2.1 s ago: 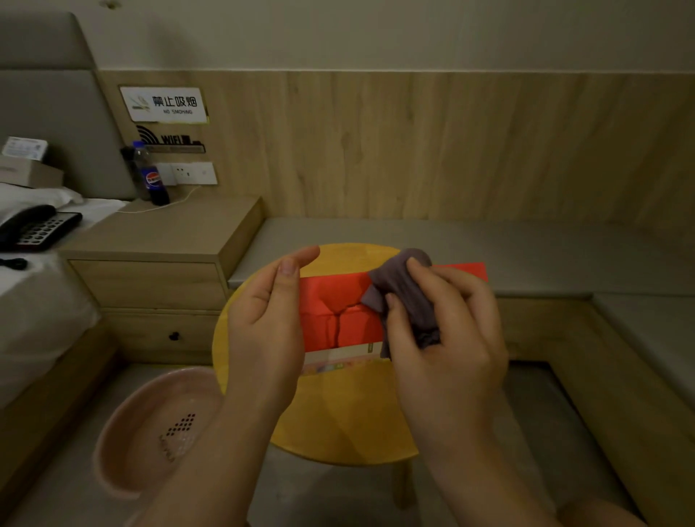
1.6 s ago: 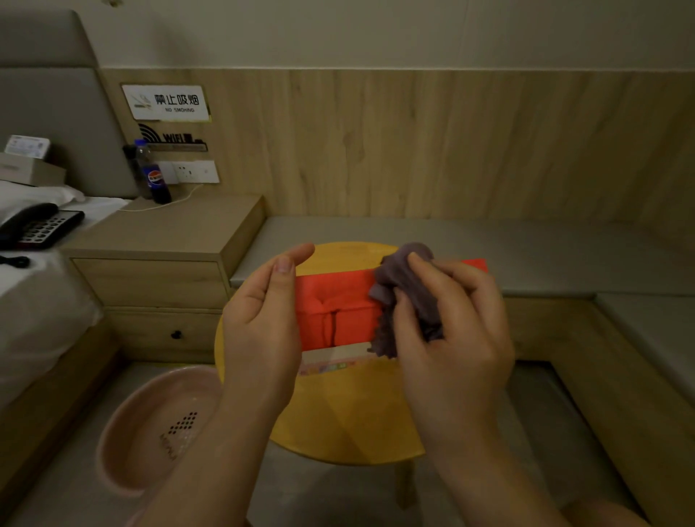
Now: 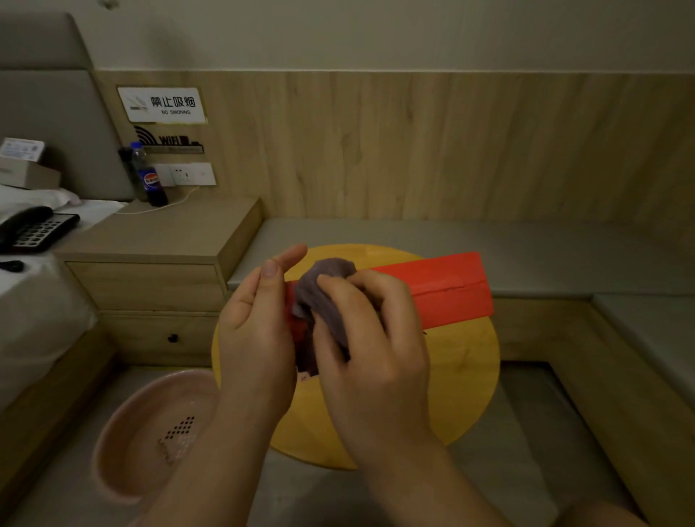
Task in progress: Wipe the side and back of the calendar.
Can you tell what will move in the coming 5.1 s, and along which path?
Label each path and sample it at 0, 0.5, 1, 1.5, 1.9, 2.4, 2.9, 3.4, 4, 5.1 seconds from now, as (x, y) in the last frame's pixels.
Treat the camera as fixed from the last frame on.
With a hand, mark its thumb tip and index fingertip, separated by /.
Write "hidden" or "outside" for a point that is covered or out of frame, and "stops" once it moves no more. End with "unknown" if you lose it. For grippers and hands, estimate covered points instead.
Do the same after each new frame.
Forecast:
red desk calendar: (396, 299) (376, 305) (372, 308) (395, 304) (366, 312) (375, 310) (400, 305) (356, 314) (375, 309) (386, 310)
purple-grey cloth: (323, 304) (482, 290) (418, 296) (314, 308) (408, 294) (461, 288) (325, 305) (395, 296) (483, 296) (367, 312)
left hand: (268, 262)/(304, 249) (271, 261)/(300, 248) (272, 262)/(302, 251) (269, 266)/(305, 256) (268, 262)/(296, 252) (266, 264)/(295, 251) (268, 266)/(306, 257) (260, 265)/(287, 252) stops
right hand: (333, 306)/(332, 279) (487, 283)/(507, 259) (421, 295)/(434, 268) (322, 305)/(323, 279) (416, 293)/(428, 264) (462, 284)/(480, 258) (329, 304)/(332, 273) (405, 294)/(409, 266) (489, 289)/(506, 266) (371, 313)/(378, 286)

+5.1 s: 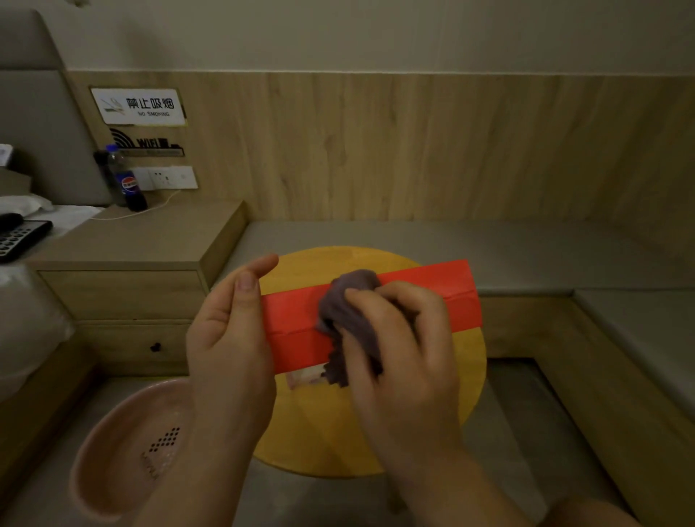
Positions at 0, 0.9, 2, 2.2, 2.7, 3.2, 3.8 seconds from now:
red desk calendar: (369, 315) (363, 317) (369, 325) (371, 327) (367, 370) (369, 312) (382, 331)
purple-grey cloth: (350, 318) (419, 298) (478, 301) (485, 304) (492, 377) (495, 392) (484, 321)
left hand: (242, 275)/(270, 259) (244, 274)/(269, 258) (253, 278)/(278, 262) (255, 280)/(281, 265) (282, 376)/(288, 317) (272, 328)/(282, 308) (299, 284)/(320, 283)
right hand: (353, 319)/(359, 292) (416, 299)/(435, 271) (476, 294)/(498, 269) (466, 293)/(498, 260) (458, 350)/(469, 338) (468, 387)/(489, 353) (477, 287)/(479, 277)

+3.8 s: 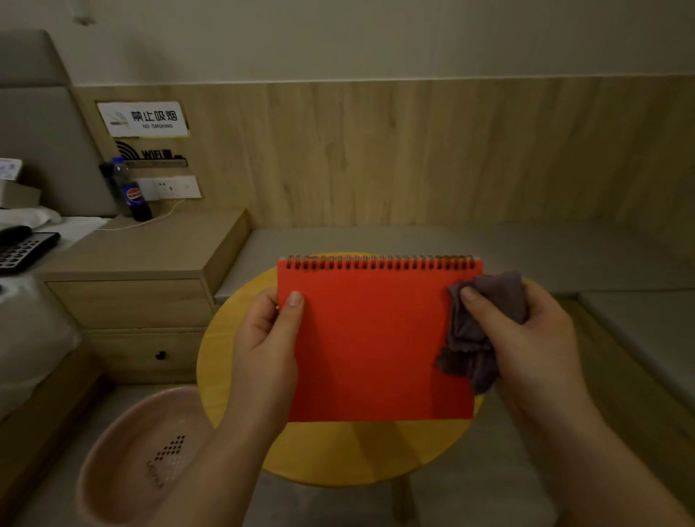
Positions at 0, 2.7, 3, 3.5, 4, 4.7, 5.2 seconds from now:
red desk calendar: (378, 339) (342, 368) (399, 294) (398, 287) (410, 251) (410, 259) (409, 259)
purple-grey cloth: (480, 328) (444, 302) (504, 276) (497, 278) (493, 249) (465, 264) (462, 276)
left hand: (295, 293)/(316, 291) (359, 225)/(390, 270) (258, 210)/(295, 247) (322, 221)/(314, 214) (351, 197)/(354, 189) (372, 223)/(373, 220) (370, 231)/(375, 216)
right hand: (472, 294)/(475, 283) (407, 278)/(422, 273) (484, 228)/(478, 232) (479, 230)/(483, 236) (472, 210)/(481, 219) (452, 234)/(461, 240) (446, 251)/(451, 251)

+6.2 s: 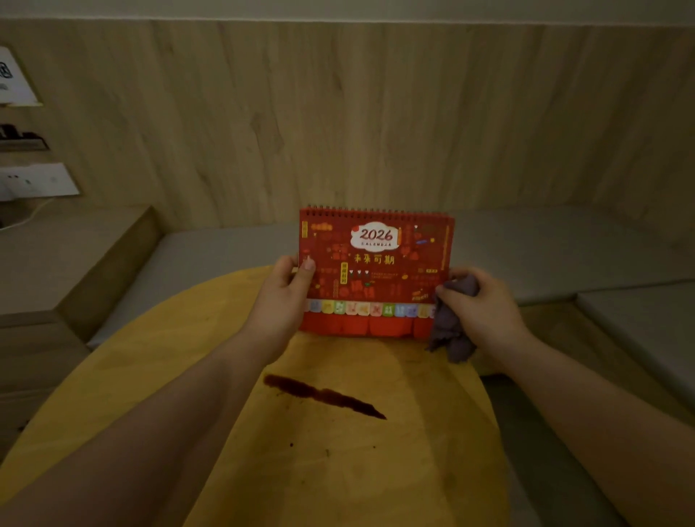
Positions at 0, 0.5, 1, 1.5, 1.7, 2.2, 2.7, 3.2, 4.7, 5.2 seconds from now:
red desk calendar: (372, 274) (359, 229) (309, 257) (333, 258) (349, 263) (346, 256) (343, 269) (371, 269) (361, 220) (353, 223)
purple-grey cloth: (454, 318) (506, 269) (539, 308) (457, 320) (390, 354) (266, 401) (529, 319) (326, 397) (372, 431) (455, 362)
left hand: (310, 256)/(316, 261) (256, 200)/(273, 198) (197, 238)/(198, 224) (209, 231)/(215, 216) (233, 243)/(234, 226) (222, 245)/(237, 229) (220, 249)/(223, 229) (252, 258)/(259, 236) (233, 216)/(244, 213) (234, 219)/(242, 214)
right hand: (438, 285)/(440, 277) (473, 213)/(475, 213) (563, 265)/(581, 221) (433, 325)/(457, 268) (361, 361)/(386, 296) (256, 396)/(280, 322) (514, 314)/(536, 266) (301, 399)/(324, 332) (364, 424)/(412, 406) (452, 340)/(512, 331)

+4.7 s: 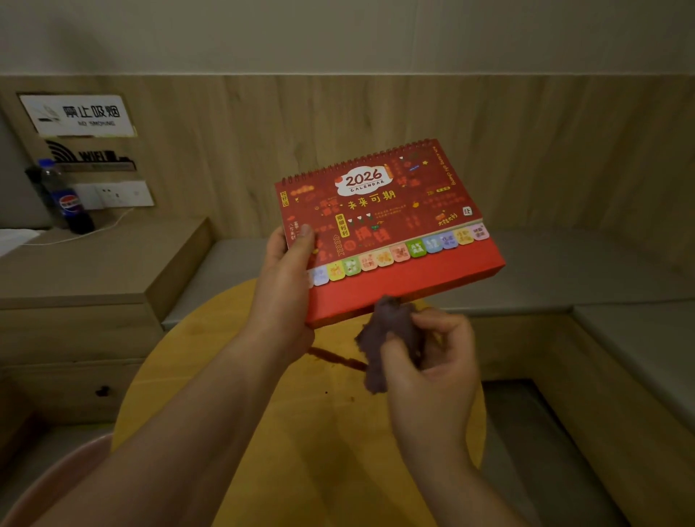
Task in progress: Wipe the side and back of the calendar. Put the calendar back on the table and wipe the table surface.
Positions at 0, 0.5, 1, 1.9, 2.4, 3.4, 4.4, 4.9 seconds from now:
red desk calendar: (386, 230) (380, 232) (380, 236) (391, 275) stops
purple-grey cloth: (388, 339) (436, 309) (409, 371) (455, 305) (455, 305) (408, 364) (384, 428) (394, 343)
left hand: (313, 225)/(316, 224) (312, 227)/(313, 224) (317, 236)/(316, 227) (340, 260)/(351, 249) (342, 268)/(350, 260) (397, 339)/(398, 331) (345, 372)/(345, 360) (310, 477)/(319, 438)
right hand: (383, 339)/(409, 323) (436, 300)/(464, 290) (422, 345)/(429, 331) (446, 272)/(438, 271) (447, 272)/(436, 268) (404, 345)/(427, 342) (392, 401)/(382, 386) (391, 356)/(378, 332)

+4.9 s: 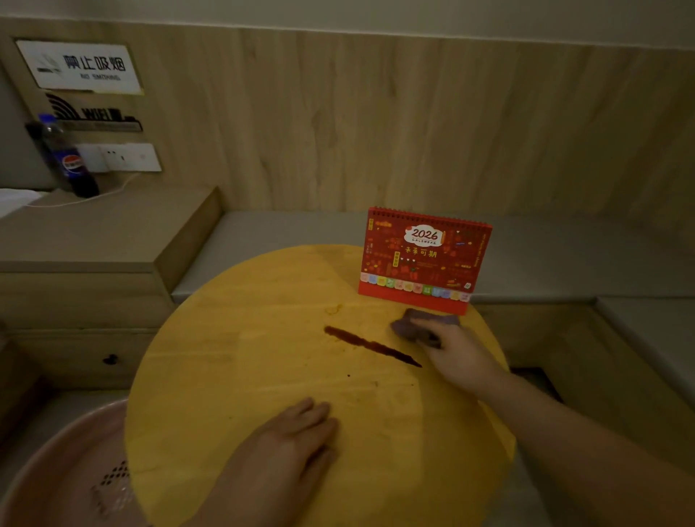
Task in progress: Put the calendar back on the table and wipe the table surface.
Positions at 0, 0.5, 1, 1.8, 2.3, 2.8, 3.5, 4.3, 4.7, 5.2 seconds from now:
purple-grey cloth: (421, 327) (405, 393) (383, 353) (382, 404) (367, 389) (331, 317) (418, 460) (366, 339) (402, 455) (385, 341)
left hand: (336, 462)/(345, 422) (322, 482)/(330, 439) (320, 481)/(325, 439) (289, 476)/(293, 435) (294, 471)/(294, 435) (302, 465)/(302, 423) (288, 496)/(290, 449) (303, 429)/(296, 438) (305, 432)/(293, 438) (306, 428)/(295, 450)
right hand: (418, 341)/(404, 315) (390, 431)/(375, 385) (374, 348)/(370, 332) (364, 454)/(340, 404) (362, 424)/(336, 370) (321, 337)/(307, 311) (399, 475)/(374, 436) (359, 365)/(336, 330) (377, 477)/(352, 439) (384, 364)/(357, 324)

